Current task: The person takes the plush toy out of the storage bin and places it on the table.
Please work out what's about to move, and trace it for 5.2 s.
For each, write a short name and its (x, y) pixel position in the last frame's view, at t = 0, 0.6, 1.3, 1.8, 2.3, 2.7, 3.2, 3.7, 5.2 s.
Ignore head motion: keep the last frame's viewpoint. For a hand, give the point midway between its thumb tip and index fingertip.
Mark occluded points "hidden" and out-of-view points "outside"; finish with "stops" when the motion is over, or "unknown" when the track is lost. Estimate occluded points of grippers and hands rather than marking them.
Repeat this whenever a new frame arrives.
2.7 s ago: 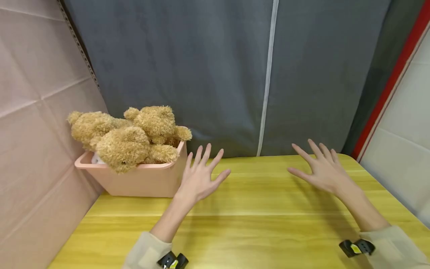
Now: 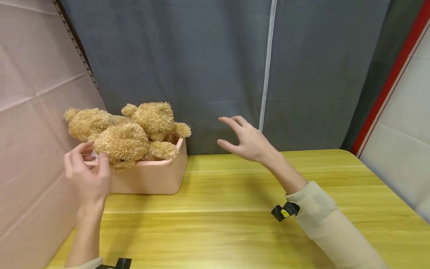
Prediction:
pink plastic storage bin: (138, 171) (138, 171) (139, 170) (136, 170) (130, 170) (127, 170) stops
brown teddy bear: (130, 147) (130, 147) (130, 147) (129, 147) (125, 146) (121, 147) (106, 147) (105, 147) (135, 94)
brown teddy bear: (157, 125) (157, 125) (157, 125) (154, 124) (145, 117) (140, 120) (132, 123) (126, 123) (110, 132)
brown teddy bear: (95, 125) (95, 125) (95, 125) (93, 125) (92, 126) (91, 127) (92, 128) (94, 128) (108, 131)
small white and red plush toy: hidden hidden hidden (94, 156) (97, 156) (97, 155) (96, 155) (96, 155) (110, 154)
left hand: (91, 149) (80, 156) (81, 156) stops
right hand: (218, 131) (200, 130) (178, 132) (162, 131) (122, 135) (110, 140) (107, 146) (107, 144) (121, 76)

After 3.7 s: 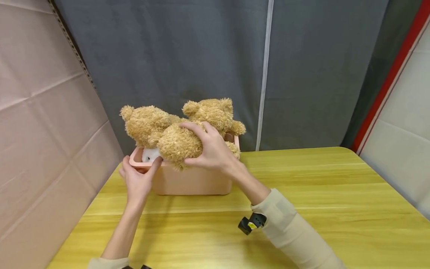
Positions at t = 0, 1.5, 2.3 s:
brown teddy bear: (187, 146) (239, 86) hidden
brown teddy bear: (152, 126) (160, 130) (160, 130)
small white and red plush toy: (151, 155) (162, 154) (162, 154)
right hand: (180, 143) (269, 60) unknown

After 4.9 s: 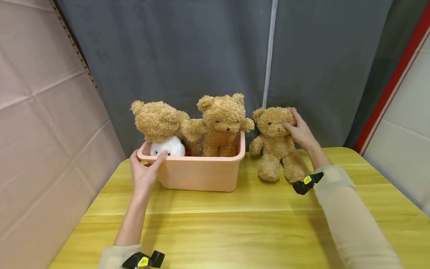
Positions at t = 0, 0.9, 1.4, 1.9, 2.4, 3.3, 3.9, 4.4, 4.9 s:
right hand: (289, 113) (278, 124) (278, 124) (279, 122) (278, 112) (249, 103) (225, 115) (223, 120) (229, 113)

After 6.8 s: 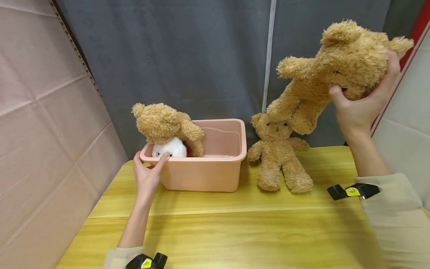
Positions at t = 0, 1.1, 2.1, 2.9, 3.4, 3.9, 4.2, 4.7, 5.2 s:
brown teddy bear: (329, 78) (346, 128) (332, 142) (328, 144) (322, 139) stops
right hand: (361, 65) (359, 102) (341, 116) (328, 120) (298, 112) (261, 112) (240, 118) (195, 123) (153, 124)

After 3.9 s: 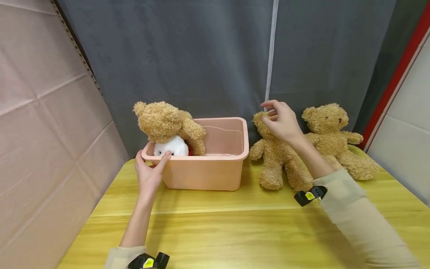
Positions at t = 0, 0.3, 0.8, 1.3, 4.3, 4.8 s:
brown teddy bear: (171, 125) (171, 125) (171, 125) (168, 127) hidden (371, 165)
right hand: (264, 111) (243, 116) (197, 122) (155, 123) unknown

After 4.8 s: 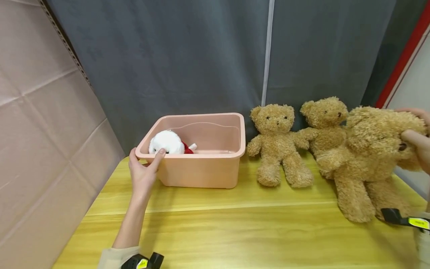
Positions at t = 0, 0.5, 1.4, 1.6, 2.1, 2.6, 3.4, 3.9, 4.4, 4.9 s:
brown teddy bear: (370, 162) (369, 181) (367, 183) (366, 183) (369, 183) stops
right hand: (398, 121) (384, 135) (370, 137) (369, 135) (363, 125) (315, 126) (237, 133) (208, 128) (174, 133) (162, 142)

